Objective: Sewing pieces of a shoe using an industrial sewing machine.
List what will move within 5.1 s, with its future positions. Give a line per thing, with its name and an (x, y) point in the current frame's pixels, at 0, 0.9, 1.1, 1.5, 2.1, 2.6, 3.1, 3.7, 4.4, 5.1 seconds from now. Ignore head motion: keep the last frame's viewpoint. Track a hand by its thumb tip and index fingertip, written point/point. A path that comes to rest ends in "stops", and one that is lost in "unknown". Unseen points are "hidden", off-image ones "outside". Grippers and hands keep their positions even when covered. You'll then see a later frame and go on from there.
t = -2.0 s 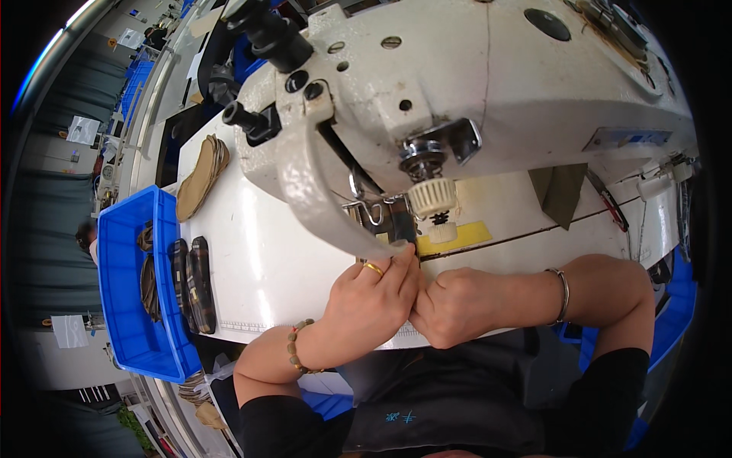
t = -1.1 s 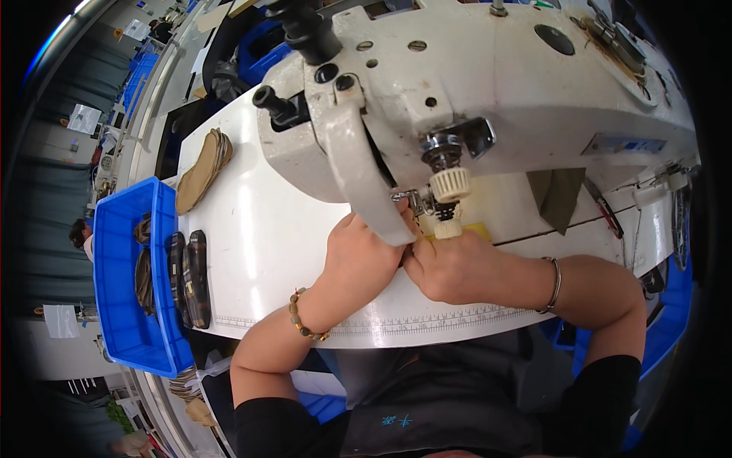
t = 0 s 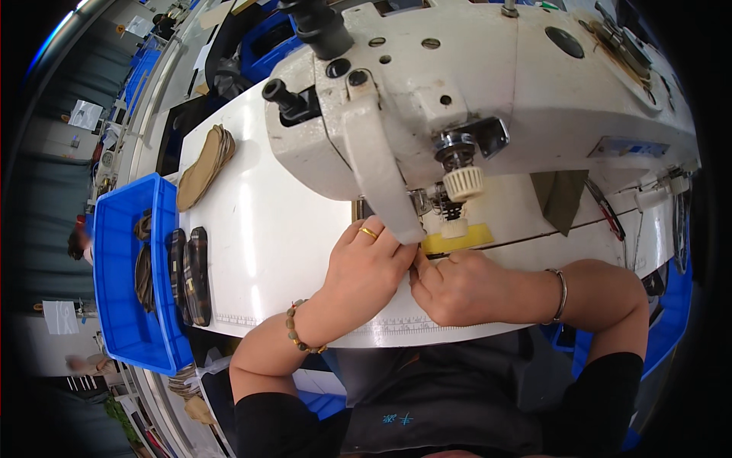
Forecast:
plaid shoe upper with tan lining: (368, 210) (407, 218) (407, 211) (408, 215) (400, 202) (365, 166) (367, 159) (397, 219) (393, 229) (398, 216)
left hand: (399, 260)/(415, 238) (391, 222)/(398, 207) (386, 215)/(394, 203) (388, 217)/(397, 205) (396, 214)/(396, 210) (409, 235)/(411, 205) (409, 221)/(412, 206) (403, 223)/(406, 209) (399, 223)/(403, 210) (397, 220)/(400, 206)
right hand: (429, 287)/(433, 274) (423, 214)/(426, 212) (424, 218)/(427, 220) (430, 218)/(432, 218) (431, 219)/(431, 218) (440, 214)/(438, 217) (445, 217)/(443, 219) (426, 248)/(429, 237) (436, 255)/(416, 233) (435, 245)/(413, 223)

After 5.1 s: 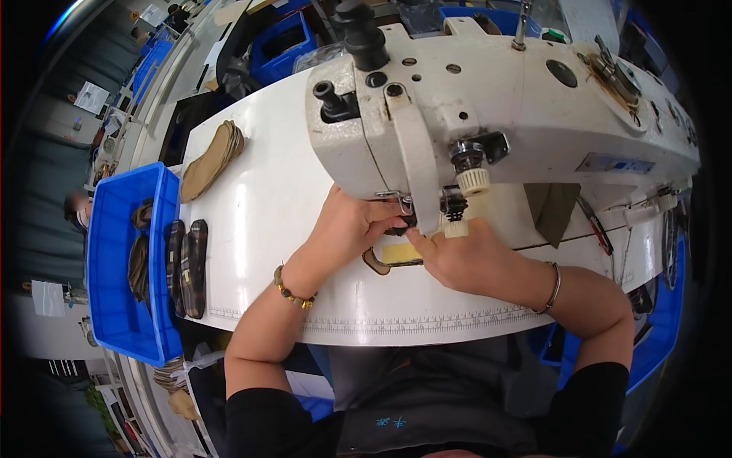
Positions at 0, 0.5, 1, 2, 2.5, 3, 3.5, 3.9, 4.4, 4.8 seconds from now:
plaid shoe upper with tan lining: (398, 222) (396, 219) (393, 218) (400, 221) (394, 217) (379, 210) (304, 201) (305, 202) (302, 216) (365, 222)
left hand: (397, 227)/(400, 213) (399, 212)/(402, 198) (405, 208)/(406, 197) (402, 224)/(403, 209) (397, 206)/(398, 191) (392, 214)/(391, 196) (381, 195)/(377, 188) (391, 205)/(390, 185) (377, 202)/(375, 186) (383, 235)/(387, 215)
right hand: (431, 252)/(412, 230) (430, 240)/(412, 225) (421, 223)/(414, 216) (442, 251)/(421, 224) (433, 230)/(425, 217) (435, 247)/(446, 248) (423, 262)/(428, 258) (425, 267)/(428, 263) (426, 258)/(431, 258) (418, 254)/(418, 251)

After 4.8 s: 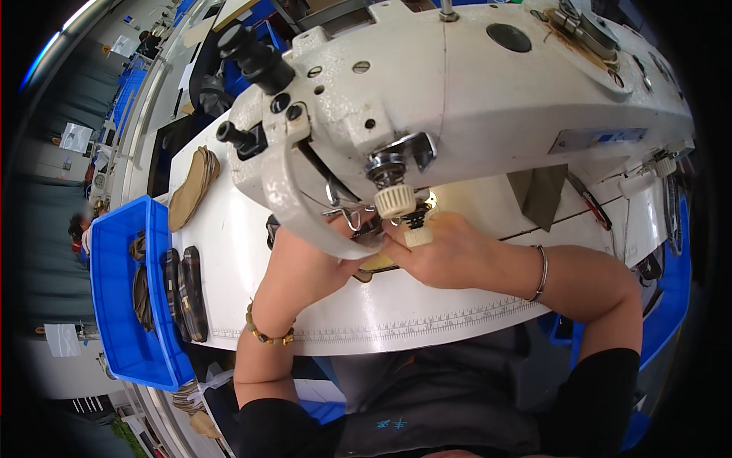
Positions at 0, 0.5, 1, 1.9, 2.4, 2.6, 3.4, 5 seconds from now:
plaid shoe upper with tan lining: (343, 229) (340, 259) (346, 265) (357, 276) (363, 265) (362, 263) (362, 278) (361, 280)
left hand: (363, 240)/(364, 219) (336, 223)/(347, 214) (351, 240)/(358, 214) (361, 235)/(375, 219) (364, 237)/(373, 229) (361, 237)/(372, 225) (378, 235)/(384, 221) (364, 239)/(379, 221)
right hand: (402, 255)/(402, 252) (394, 270)/(384, 261) (360, 274)/(364, 266) (407, 262)/(403, 253) (402, 275)/(385, 262) (413, 261)/(395, 241) (405, 268)/(408, 267) (404, 261)/(408, 260)

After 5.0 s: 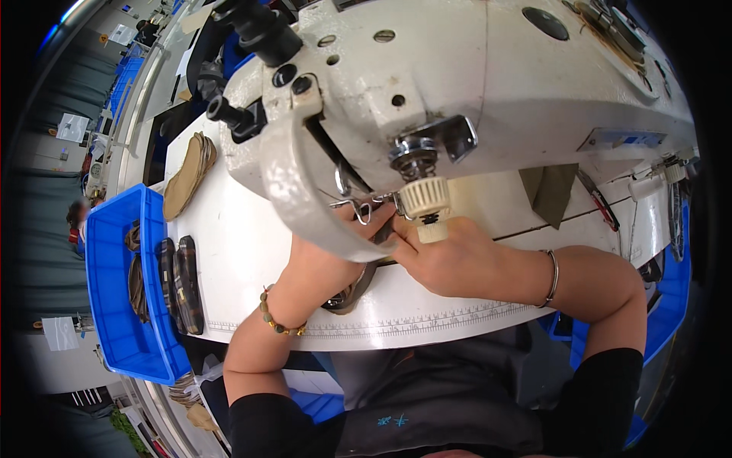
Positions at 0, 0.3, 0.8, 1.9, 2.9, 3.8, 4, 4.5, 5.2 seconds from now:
plaid shoe upper with tan lining: (363, 275) (363, 269) (370, 275) (371, 270) (368, 261) (381, 275) (383, 273) (384, 249) (372, 226)
left hand: (367, 231)/(382, 213) (368, 232)/(383, 216) (372, 231)/(379, 216) (364, 251)/(339, 265) (356, 237)/(378, 216) (365, 265)/(393, 241) (367, 267)/(392, 241) (381, 230)/(392, 217) (376, 270)/(379, 256)
right hand: (408, 255)/(412, 254) (402, 257)/(405, 255) (408, 252)/(409, 248) (406, 258)/(388, 243) (399, 280)/(402, 267) (415, 308)/(409, 284) (415, 305)/(408, 284) (414, 263)/(414, 248) (417, 275)/(418, 261)

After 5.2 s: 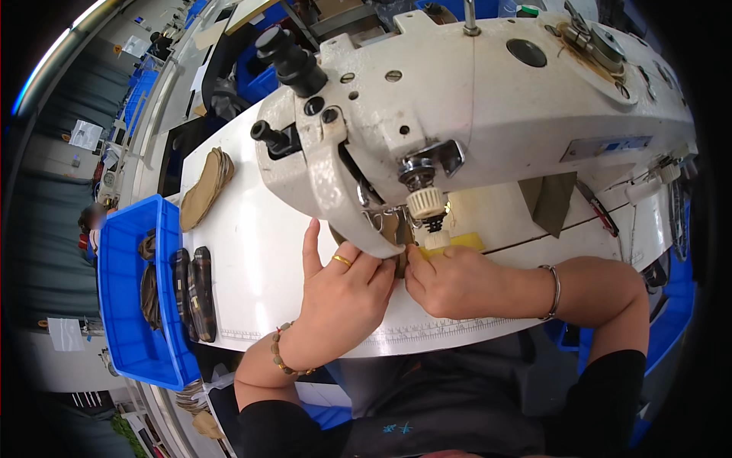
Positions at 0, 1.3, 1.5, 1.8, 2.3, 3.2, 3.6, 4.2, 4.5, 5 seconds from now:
plaid shoe upper with tan lining: (383, 238) (364, 234) (361, 233) (358, 233) (344, 226) (376, 235) (375, 231) (387, 238) stops
left hand: (387, 280)/(390, 266) (397, 286)/(389, 261) (393, 282)/(395, 263) (382, 270)/(393, 255) (407, 267)/(412, 258) (379, 245)/(385, 233) (382, 245)/(398, 232) (390, 246)/(403, 233) (378, 244)/(393, 231) (382, 235)/(383, 224)
right hand: (425, 285)/(426, 272) (420, 265)/(425, 262) (422, 270)/(426, 268) (430, 271)/(429, 263) (430, 287)/(426, 272) (433, 259)/(431, 255) (431, 265)/(435, 264) (430, 267)/(436, 266) (427, 264)/(429, 262) (432, 253)/(437, 250)

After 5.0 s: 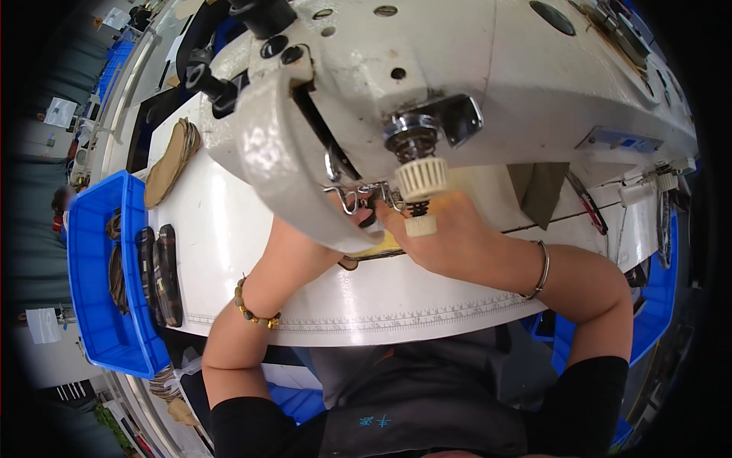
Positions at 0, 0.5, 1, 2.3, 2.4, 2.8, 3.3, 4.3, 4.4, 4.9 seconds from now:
plaid shoe upper with tan lining: (365, 215) (363, 205) (282, 195) (286, 179) (278, 174) (283, 173) (282, 168) (294, 175) (291, 177) (282, 187)
right hand: (408, 235)/(414, 232) (406, 234)/(411, 232) (409, 221)/(413, 218) (406, 231)/(387, 216) (401, 219)/(388, 198) (403, 223)/(394, 211) (402, 223)/(394, 210) (405, 218)/(397, 208) (402, 219)/(394, 207) (416, 232)/(413, 227)

